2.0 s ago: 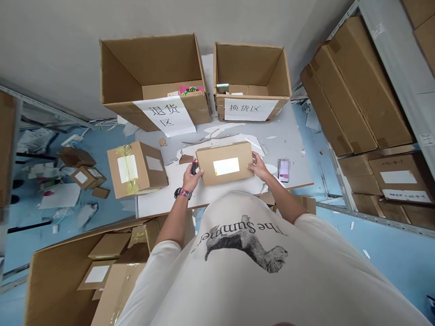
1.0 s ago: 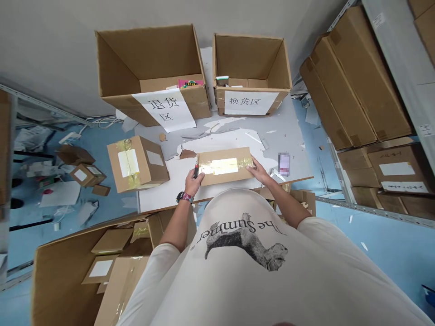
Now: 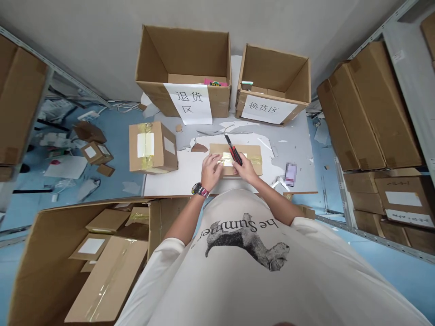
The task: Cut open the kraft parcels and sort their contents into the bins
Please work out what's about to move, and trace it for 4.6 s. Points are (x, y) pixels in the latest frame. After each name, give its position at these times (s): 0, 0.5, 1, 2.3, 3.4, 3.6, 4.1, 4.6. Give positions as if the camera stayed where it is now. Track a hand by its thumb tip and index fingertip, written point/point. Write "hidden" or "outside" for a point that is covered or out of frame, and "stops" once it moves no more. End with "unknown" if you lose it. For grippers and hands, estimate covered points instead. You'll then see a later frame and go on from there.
red and black utility knife: (234, 152) (230, 159) (224, 161) (235, 160) (271, 163) (272, 163) (277, 164) (275, 166)
left hand: (222, 163)/(222, 156) (216, 168)/(213, 151) (216, 170)/(213, 152) (215, 170)/(211, 152) (211, 170)/(208, 152) (211, 170)/(207, 152) (210, 169)/(207, 151) (250, 170)/(252, 161)
right hand: (230, 161)/(230, 152) (233, 162)/(226, 156) (227, 162)/(223, 160) (241, 163)/(235, 161) (281, 166)/(272, 164) (282, 167)/(273, 164) (287, 171)/(280, 166) (277, 172)/(273, 164)

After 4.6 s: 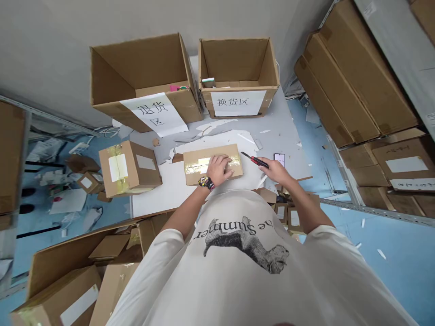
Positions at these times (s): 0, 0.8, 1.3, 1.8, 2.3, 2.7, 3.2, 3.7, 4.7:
red and black utility knife: (257, 161) (249, 159) (258, 166) (255, 168) (255, 177) (254, 167) (254, 171) (252, 169) (250, 166)
left hand: (232, 171)/(233, 161) (238, 174)/(234, 160) (237, 173)/(235, 164) (235, 174)/(234, 167) (235, 172)/(234, 164) (233, 163)/(229, 150) (229, 162)/(229, 147) (227, 166)/(230, 147) (228, 160)/(228, 148)
right hand: (260, 167)/(255, 158) (248, 163)/(246, 159) (260, 169)/(257, 169) (256, 172)/(256, 174) (256, 179)/(257, 183) (258, 169)/(254, 168) (255, 173)/(250, 166) (256, 173)/(252, 166) (253, 171)/(250, 162)

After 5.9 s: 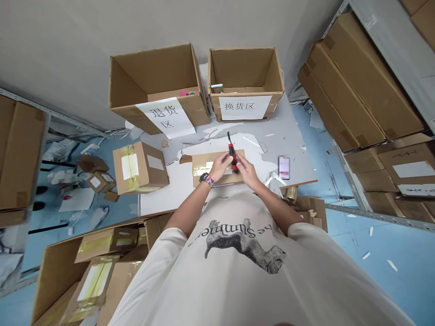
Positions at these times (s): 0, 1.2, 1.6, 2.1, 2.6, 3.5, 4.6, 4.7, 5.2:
oblong kraft parcel with yellow tape: (217, 168) (226, 169) (227, 169) (225, 169) (225, 169) (223, 172) (225, 171) stops
red and black utility knife: (232, 154) (191, 170) (192, 173) (188, 179) (188, 177) (188, 183) (174, 184) (176, 184) (191, 188)
left hand: (233, 157)/(233, 155) (196, 171)/(198, 172) (194, 174)/(196, 173) (189, 183)/(192, 179) (189, 180)/(192, 178) (188, 184)/(187, 182) (179, 187)/(176, 180) (181, 188)/(179, 180) (192, 193)/(193, 183)
right hand: (237, 162)/(234, 152) (219, 190)/(214, 170) (209, 185)/(214, 166) (210, 182)/(213, 169) (211, 175)/(213, 171) (215, 179)/(216, 180) (212, 172)/(210, 157) stops

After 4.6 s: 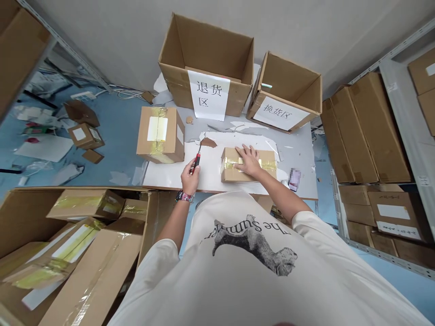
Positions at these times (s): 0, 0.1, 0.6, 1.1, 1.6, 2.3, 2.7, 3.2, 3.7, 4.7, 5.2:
red and black utility knife: (196, 161) (198, 163) (214, 171) (215, 169) (213, 167) (202, 143) (210, 158) (206, 162) stops
left hand: (198, 166)/(195, 159) (200, 168)/(198, 160) (211, 176)/(214, 167) (213, 175)/(215, 166) (210, 172)/(212, 163) (200, 152)/(196, 141) (210, 164)/(208, 159) (206, 167)/(204, 160) (234, 177)/(238, 160) (241, 168)/(235, 167) (240, 176)/(237, 169)
right hand: (233, 162)/(235, 147) (233, 162)/(234, 147) (234, 159)/(235, 147) (233, 158)/(234, 147) (233, 160)/(234, 148) (233, 160)/(234, 150) (233, 162)/(233, 151) (256, 166)/(252, 162) (249, 176)/(255, 161) (258, 187)/(256, 190) (249, 180)/(248, 176)

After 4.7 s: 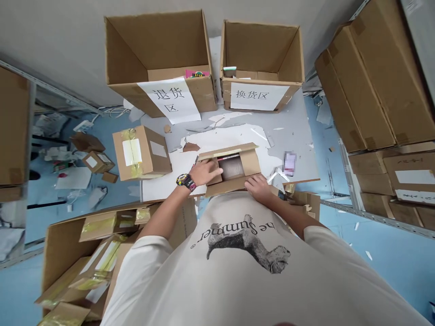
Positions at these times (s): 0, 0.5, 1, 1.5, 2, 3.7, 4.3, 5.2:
oblong kraft parcel with yellow tape: (230, 168) (229, 170) (229, 168) (229, 167) (228, 167) hidden (228, 159) (228, 157)
left hand: (222, 171)/(218, 169) (225, 177)/(222, 169) (202, 179)/(203, 161) (213, 190)/(213, 156) (213, 186)/(214, 156) unknown
right hand: (244, 185)/(244, 187) (235, 180)/(235, 174) (252, 169)/(257, 152) (247, 170)/(242, 148) (242, 144)/(239, 146) (236, 162)/(236, 160) unknown

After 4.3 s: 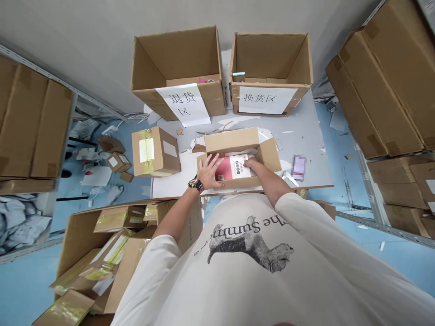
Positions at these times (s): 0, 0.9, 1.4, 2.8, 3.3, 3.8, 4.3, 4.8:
pink and white book: (233, 165) (234, 161) (238, 130) (227, 114) (227, 132) (228, 130) (211, 118) (201, 111)
left hand: (221, 186)/(223, 158) (222, 184)/(220, 154) (221, 165)/(217, 150) (195, 138)/(190, 133) (188, 139)/(185, 139) (200, 144)/(198, 139) (192, 140)/(192, 137) (194, 130)/(196, 129)

